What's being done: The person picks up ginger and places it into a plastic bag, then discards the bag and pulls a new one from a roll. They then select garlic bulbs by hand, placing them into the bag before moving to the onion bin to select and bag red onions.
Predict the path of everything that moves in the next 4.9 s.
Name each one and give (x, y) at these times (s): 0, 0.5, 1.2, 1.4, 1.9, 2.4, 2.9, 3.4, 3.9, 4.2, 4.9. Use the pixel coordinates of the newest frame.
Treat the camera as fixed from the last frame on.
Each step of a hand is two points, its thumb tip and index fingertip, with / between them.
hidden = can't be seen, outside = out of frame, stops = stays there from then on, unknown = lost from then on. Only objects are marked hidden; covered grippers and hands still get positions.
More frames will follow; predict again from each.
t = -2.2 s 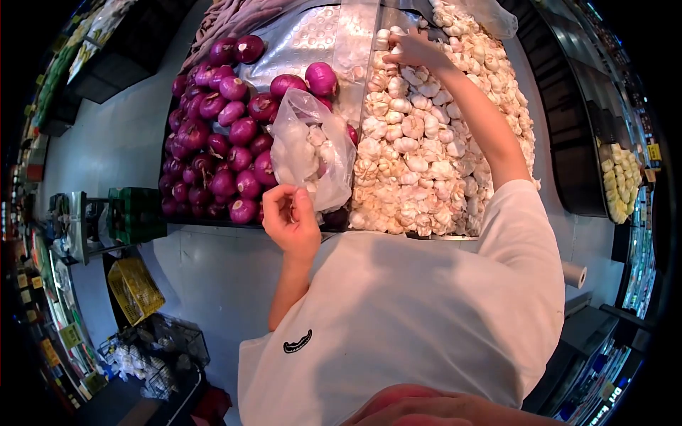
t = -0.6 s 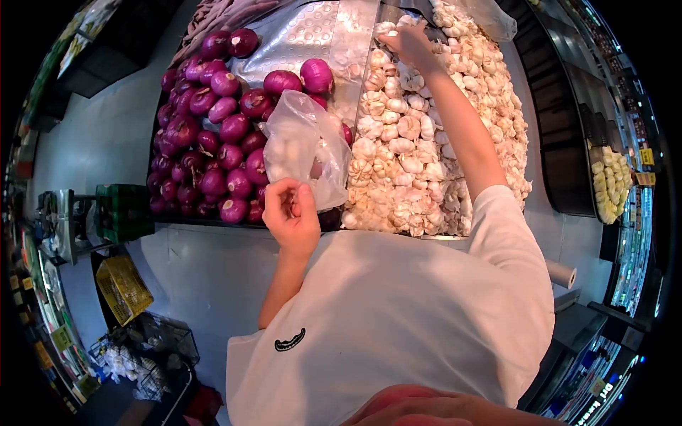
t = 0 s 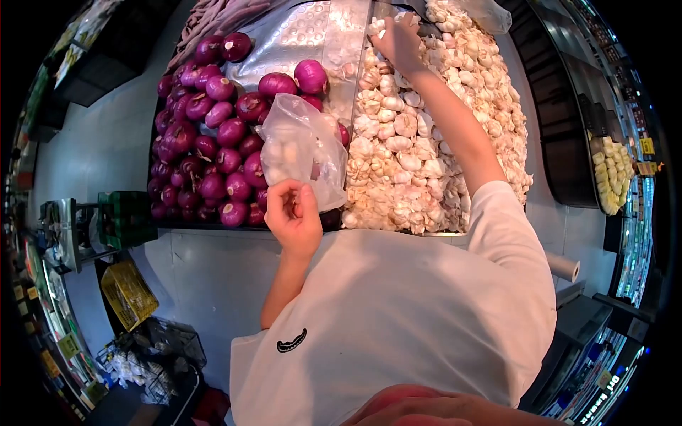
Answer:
clear plastic bag of garlic: (303, 152) (304, 153) (305, 151) (305, 150) (305, 147) (304, 150) (304, 151) (305, 152) (305, 152) (304, 155) (287, 169)
white garlic bulbs: (376, 28) (380, 25) (378, 32) (379, 32) (376, 40) (401, 23) (374, 45) (374, 55) (373, 58) (389, 56) hidden
right hand: (371, 39)/(387, 21) (373, 38)/(389, 25) (374, 44)/(390, 24) (377, 46)/(387, 22) (379, 42)/(372, 27) (394, 34)/(401, 21) (362, 56)/(377, 38) (367, 68)/(375, 57) (367, 73)/(375, 62) (378, 72)/(391, 56) (273, 131)/(269, 138)

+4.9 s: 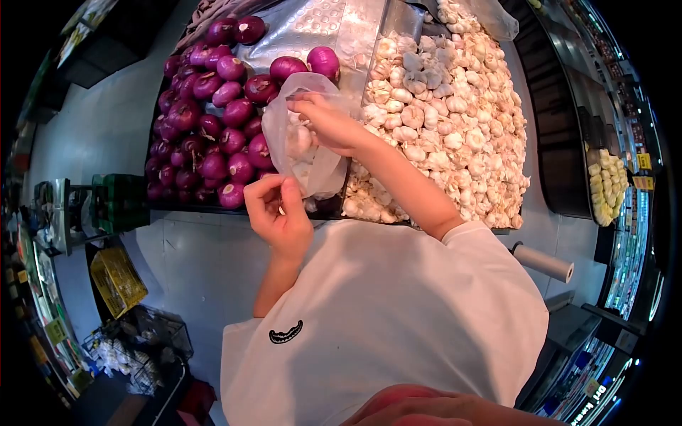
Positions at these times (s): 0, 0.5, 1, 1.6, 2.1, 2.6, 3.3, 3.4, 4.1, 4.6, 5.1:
clear plastic bag of garlic: (305, 138) (317, 127) (337, 120) (355, 139) (357, 139) (351, 141) (340, 139) (336, 137) (324, 135) (306, 131) (273, 130)
handful of white garlic bulbs: hidden hidden hidden hidden hidden (422, 44) (421, 65) (420, 65) (407, 47) (354, 106) (317, 138)
left hand: (288, 180)/(280, 178) (293, 160)/(284, 158) (307, 139)/(301, 137) (327, 154)/(321, 154) (336, 168)/(330, 170) (329, 176)/(324, 176) (318, 159)/(312, 161) (317, 157)/(311, 156) (305, 161)/(299, 160) (278, 160)/(270, 157) (248, 158)/(243, 153)
right hand: (288, 106)/(282, 114) (373, 191)/(385, 198) (421, 250)/(450, 234) (411, 93)/(450, 76) (404, 50)/(429, 31) (398, 48)/(420, 34) (408, 67)/(426, 53) (405, 67)/(419, 49) (398, 46)/(410, 38) (359, 76)/(333, 93) (297, 149)/(308, 120)

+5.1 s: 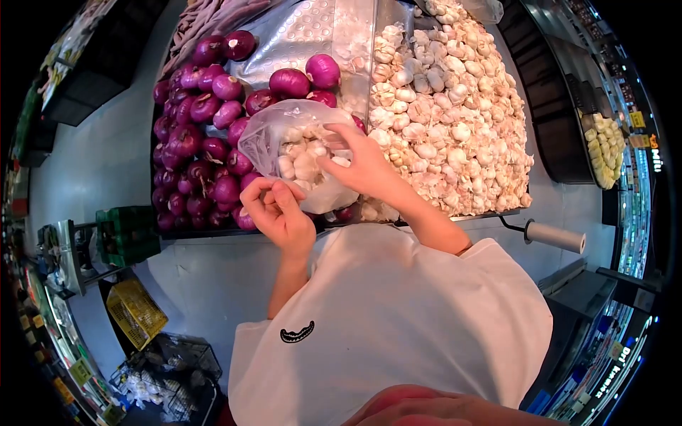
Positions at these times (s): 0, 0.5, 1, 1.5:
clear plastic bag of garlic: (298, 152) (310, 145) (304, 145) (356, 119)
left hand: (276, 185)/(270, 181) (312, 164)/(307, 156) (352, 203)/(353, 197) (279, 167)/(276, 160)
right hand: (319, 166)/(324, 135) (363, 221)/(356, 137) (296, 149)/(295, 127) (399, 78)/(408, 65)

